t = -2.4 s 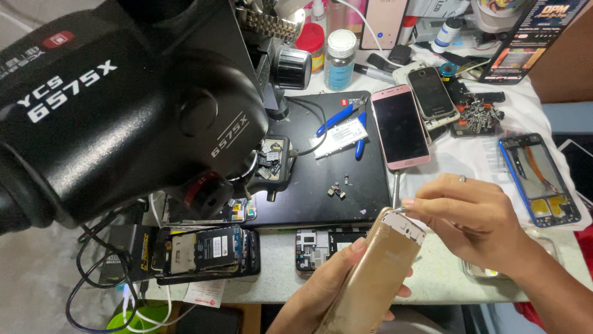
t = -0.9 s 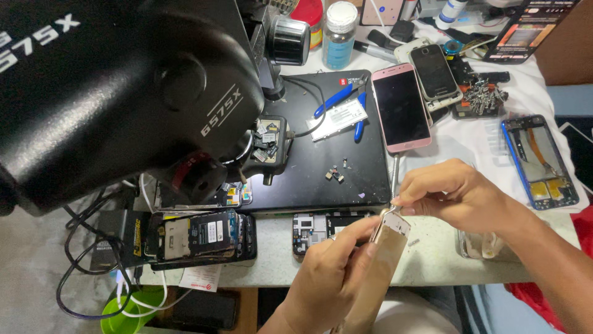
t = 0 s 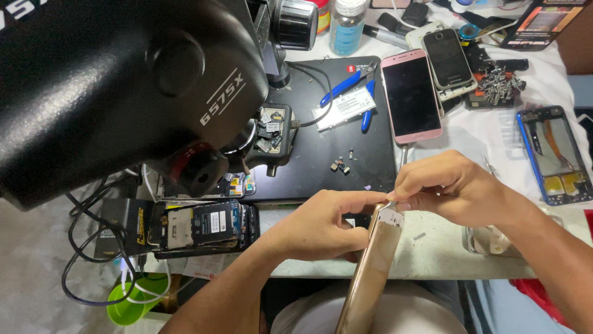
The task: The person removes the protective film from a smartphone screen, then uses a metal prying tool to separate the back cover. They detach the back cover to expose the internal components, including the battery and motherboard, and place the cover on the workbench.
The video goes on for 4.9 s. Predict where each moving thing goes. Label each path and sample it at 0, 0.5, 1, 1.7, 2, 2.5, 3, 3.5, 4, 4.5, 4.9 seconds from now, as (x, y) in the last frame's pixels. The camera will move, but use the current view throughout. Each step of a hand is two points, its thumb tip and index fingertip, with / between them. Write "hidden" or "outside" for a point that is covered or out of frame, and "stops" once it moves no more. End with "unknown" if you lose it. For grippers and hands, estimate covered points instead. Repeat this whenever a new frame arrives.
gold smartphone body: (367, 271) (364, 272) (367, 276) (364, 276) (362, 277) (370, 279) (372, 277) (367, 278) (366, 269) (361, 234) (380, 207)
gold phone back cover: (374, 271) (371, 272) (373, 276) (371, 276) (369, 277) (377, 279) (379, 277) (374, 278) (373, 269) (364, 234) (385, 203)
metal tweezers used as a prying tool: (390, 204) (386, 204) (410, 188) (441, 216) (425, 225) (363, 196) (369, 188) (410, 212) (501, 171) (432, 184) hidden
left hand: (368, 240)/(393, 204) (372, 237)/(390, 214) (373, 246)/(393, 219) (376, 241)/(390, 215) (384, 239)/(387, 214) (377, 247)/(368, 240) (377, 245)/(392, 214) (375, 240)/(378, 221) (368, 240)/(392, 210) (335, 189)/(350, 161) (351, 173)/(352, 137)
right hand: (409, 203)/(402, 203) (402, 207)/(393, 205) (408, 198)/(398, 186) (431, 223)/(434, 209) (401, 235)/(408, 216) (344, 191)/(361, 189) (353, 169)/(364, 192) (399, 225)/(398, 216) (518, 162)/(501, 165) (425, 199)/(438, 174) (380, 235)/(408, 171)

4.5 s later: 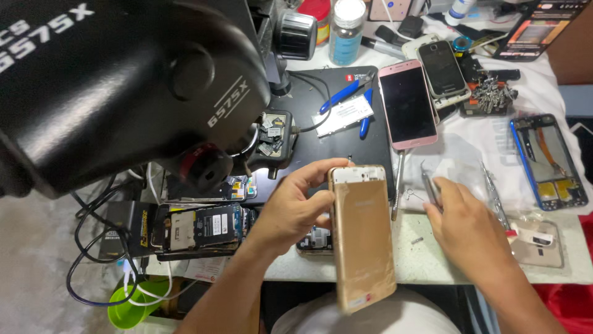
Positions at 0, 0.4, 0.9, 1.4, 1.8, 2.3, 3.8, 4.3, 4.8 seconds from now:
gold smartphone body: (361, 238) (380, 211) (386, 219) (384, 213) (383, 217) (387, 225) (376, 215) (378, 211) (375, 206)
gold phone back cover: (364, 238) (385, 208) (392, 214) (388, 209) (388, 214) (393, 223) (382, 209) (383, 204) (381, 199)
left hand: (337, 194)/(351, 167) (352, 178)/(354, 143) (359, 209)/(351, 170) (353, 219)/(337, 173) (339, 229)/(347, 178) (346, 254)/(353, 171) (353, 228)/(343, 163) (352, 215)/(339, 149) (355, 210)/(345, 151)
right hand: (425, 205)/(437, 180) (380, 239)/(408, 177) (379, 234)/(398, 178) (378, 243)/(394, 185) (384, 253)/(390, 192) (401, 265)/(394, 202) (377, 241)/(382, 186) (378, 228)/(383, 178) (376, 221)/(383, 172)

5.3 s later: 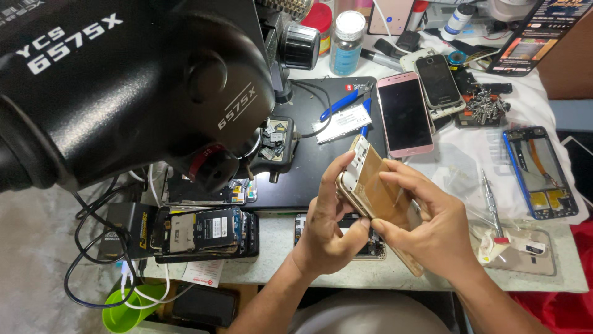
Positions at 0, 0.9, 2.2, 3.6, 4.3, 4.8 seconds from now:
gold smartphone body: (376, 204) (370, 209) (369, 185) (383, 200) (373, 220) (370, 218)
gold phone back cover: (382, 199) (375, 204) (376, 180) (395, 197) (388, 209) (394, 210)
left hand: (358, 222)/(347, 155) (354, 203)/(338, 132) (370, 191)/(345, 126) (409, 240)/(373, 158) (401, 244)/(363, 177) (385, 261)/(360, 174)
right hand: (376, 226)/(383, 175) (388, 209)/(373, 181) (403, 231)/(399, 190) (397, 236)/(400, 190) (397, 237)/(398, 207) (383, 248)/(393, 216)

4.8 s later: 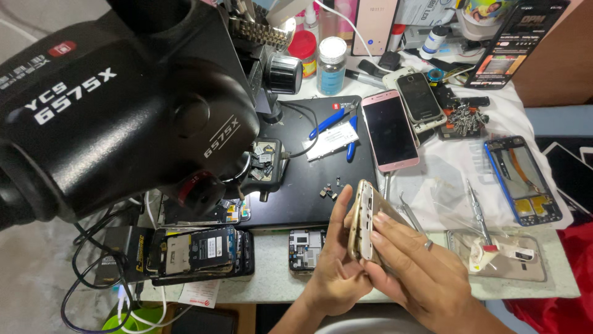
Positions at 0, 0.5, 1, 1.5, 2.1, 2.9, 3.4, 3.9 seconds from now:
gold smartphone body: (358, 232) (377, 241) (366, 246) (361, 245) (372, 234) (379, 235) (373, 243) (371, 243)
gold phone back cover: (380, 223) (391, 229) (388, 225) (383, 214) (392, 207) (395, 223) (381, 224) (380, 230)
left hand: (374, 273)/(347, 189) (350, 251)/(353, 190) (351, 250)/(343, 195) (363, 254)/(343, 198) (391, 270)/(365, 223) (370, 261)/(377, 207) (368, 249)/(370, 190) (376, 259)/(355, 193)
right hand: (370, 261)/(377, 229) (371, 275)/(370, 251) (377, 276)/(377, 249) (374, 287)/(378, 238) (386, 258)/(387, 221) (401, 297)/(392, 269) (405, 303)/(397, 270) (403, 285)/(403, 234)

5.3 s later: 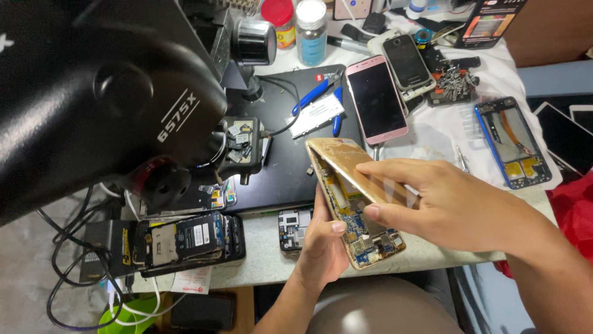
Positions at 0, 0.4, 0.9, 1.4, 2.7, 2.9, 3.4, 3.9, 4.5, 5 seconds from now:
gold smartphone body: (354, 212) (338, 217) (328, 226) (334, 230) (336, 220) (337, 220) (341, 221) (339, 218) (354, 215) (353, 201)
gold phone back cover: (357, 174) (352, 192) (340, 204) (351, 202) (437, 161) (447, 156) (420, 170) (551, 137) (509, 196) (464, 192)
left hand: (341, 225)/(340, 165) (314, 200)/(331, 162) (281, 191)/(308, 152) (289, 188)/(311, 151) (280, 180)/(322, 148) (278, 181)/(316, 148) (276, 186)/(323, 151) (281, 188)/(315, 156) (295, 182)/(332, 149) (291, 170)/(351, 145)
right hand: (371, 214)/(362, 170) (362, 248)/(356, 179) (352, 270)/(340, 211) (379, 264)/(358, 199) (493, 152)/(433, 148) (522, 139)/(443, 142) (486, 172)/(415, 148) outside/(548, 106) (575, 187)/(516, 180) (512, 195)/(516, 165)

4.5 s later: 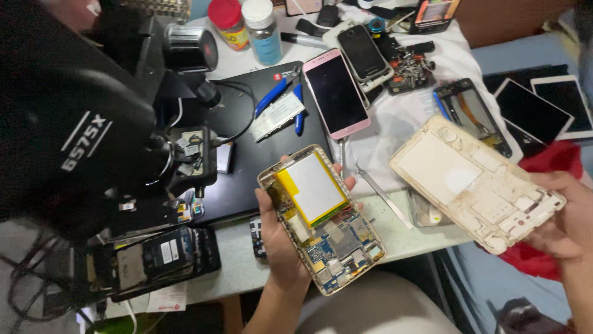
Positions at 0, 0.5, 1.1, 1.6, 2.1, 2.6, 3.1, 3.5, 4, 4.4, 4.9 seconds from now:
gold smartphone body: (321, 219) (319, 205) (313, 199) (308, 199) (318, 203) (319, 203) (308, 195) (307, 206) (309, 228) (310, 233) (313, 237)
gold phone back cover: (474, 184) (435, 183) (429, 185) (422, 192) stops
left hand: (257, 191)/(293, 154) (253, 179)/(312, 148) (245, 180)/(306, 143) (231, 190)/(296, 143) (213, 224)/(281, 184) (272, 221)/(281, 197) (278, 238)/(278, 209) (278, 253)/(270, 212) (305, 253)/(304, 223) (306, 254)/(304, 224) (307, 258)/(308, 228)
right hand: (535, 168)/(480, 166) (480, 181)/(482, 151) (465, 190)/(474, 171) (339, 276)/(375, 198) (366, 257)/(373, 178) (386, 231)/(351, 163) (346, 243)/(352, 226) (345, 232)/(348, 205) (343, 232)/(337, 197) (337, 229)/(334, 207) (337, 218)/(338, 213)

